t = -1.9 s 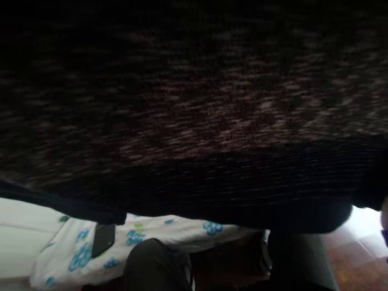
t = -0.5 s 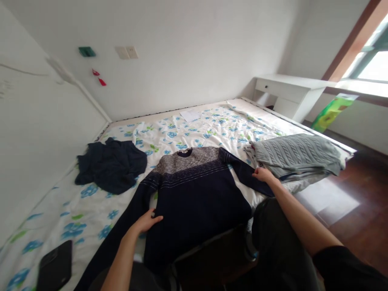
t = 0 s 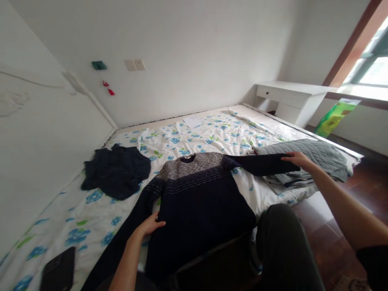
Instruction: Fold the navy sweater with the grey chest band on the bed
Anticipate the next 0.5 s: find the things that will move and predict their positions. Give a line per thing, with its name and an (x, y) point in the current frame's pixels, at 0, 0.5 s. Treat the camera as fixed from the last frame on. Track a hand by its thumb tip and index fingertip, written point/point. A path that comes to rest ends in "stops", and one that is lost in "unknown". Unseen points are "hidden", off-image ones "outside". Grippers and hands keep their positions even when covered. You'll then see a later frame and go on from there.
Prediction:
right hand: (281, 160)/(283, 160) (272, 160)/(270, 157)

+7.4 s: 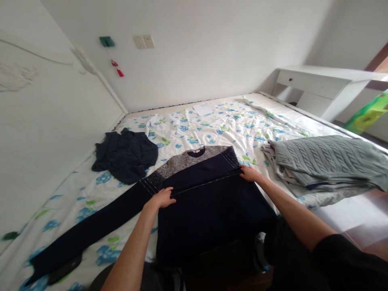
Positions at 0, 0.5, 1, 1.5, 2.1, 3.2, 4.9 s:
right hand: (241, 174)/(240, 174) (240, 166)/(241, 168) (238, 166)/(240, 168) (237, 166)/(237, 157) (208, 170)/(208, 162) (236, 152)/(239, 152) (250, 194)/(246, 186)

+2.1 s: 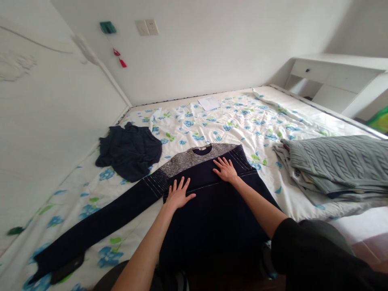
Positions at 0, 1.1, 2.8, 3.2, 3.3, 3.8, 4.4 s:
navy sweater with grey chest band: (212, 202) (219, 200) (218, 208) (221, 211) (221, 211) (217, 202) (213, 200)
left hand: (195, 193)/(189, 178) (195, 194)/(189, 179) (81, 238)/(85, 222) (118, 157)/(116, 142) (161, 162)/(161, 145) (170, 202)/(172, 192) (173, 201)/(170, 190)
right hand: (214, 168)/(214, 160) (245, 150)/(248, 150) (261, 198)/(256, 188) (260, 199)/(255, 188) (260, 199)/(255, 188) (258, 180)/(255, 177) (241, 167)/(244, 161)

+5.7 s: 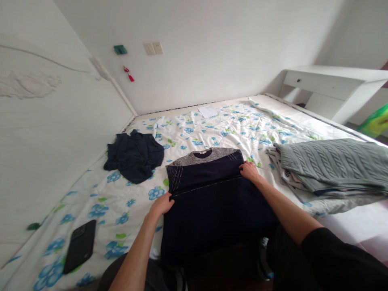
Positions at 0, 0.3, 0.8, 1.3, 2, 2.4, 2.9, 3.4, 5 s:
left hand: (171, 200)/(171, 196) (181, 184)/(180, 178) (219, 174)/(220, 166) (177, 177)/(171, 172) (177, 179)/(171, 173) (178, 178)/(172, 172) (178, 168)/(176, 162) (173, 172)/(165, 168) (177, 174)/(176, 175)
right hand: (241, 171)/(238, 168) (225, 176)/(223, 165) (222, 180)/(224, 169) (224, 178)/(225, 168) (196, 176)/(196, 168) (228, 166)/(229, 159) (228, 165)/(229, 158) (235, 166)/(236, 155) (235, 165)/(236, 164)

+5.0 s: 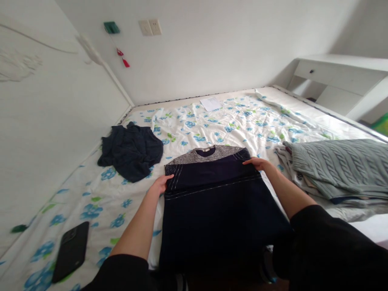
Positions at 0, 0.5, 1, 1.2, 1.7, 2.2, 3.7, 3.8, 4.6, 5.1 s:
navy sweater with grey chest band: (215, 202) (216, 207) (217, 214) (218, 219) (221, 219) (219, 220) (217, 200) (218, 204) stops

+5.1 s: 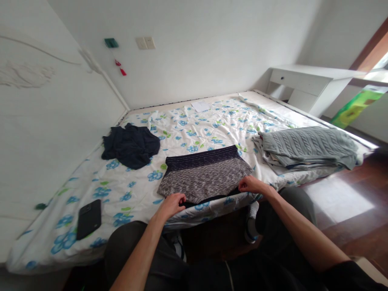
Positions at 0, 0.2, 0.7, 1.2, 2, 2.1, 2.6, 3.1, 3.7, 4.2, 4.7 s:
left hand: (182, 206)/(184, 204) (181, 204)/(184, 204) (179, 210)/(181, 211) (188, 204)/(193, 201) (185, 170)/(187, 164) (183, 168)/(181, 162) (185, 171)/(178, 163) stops
right hand: (242, 190)/(240, 192) (242, 189)/(240, 192) (246, 190)/(244, 193) (232, 190)/(226, 191) (226, 194)/(227, 193) (226, 194)/(227, 193) (185, 166)/(184, 157) (190, 166)/(190, 159) (226, 154)/(225, 150) (232, 146)/(233, 145) (231, 150)/(234, 151)

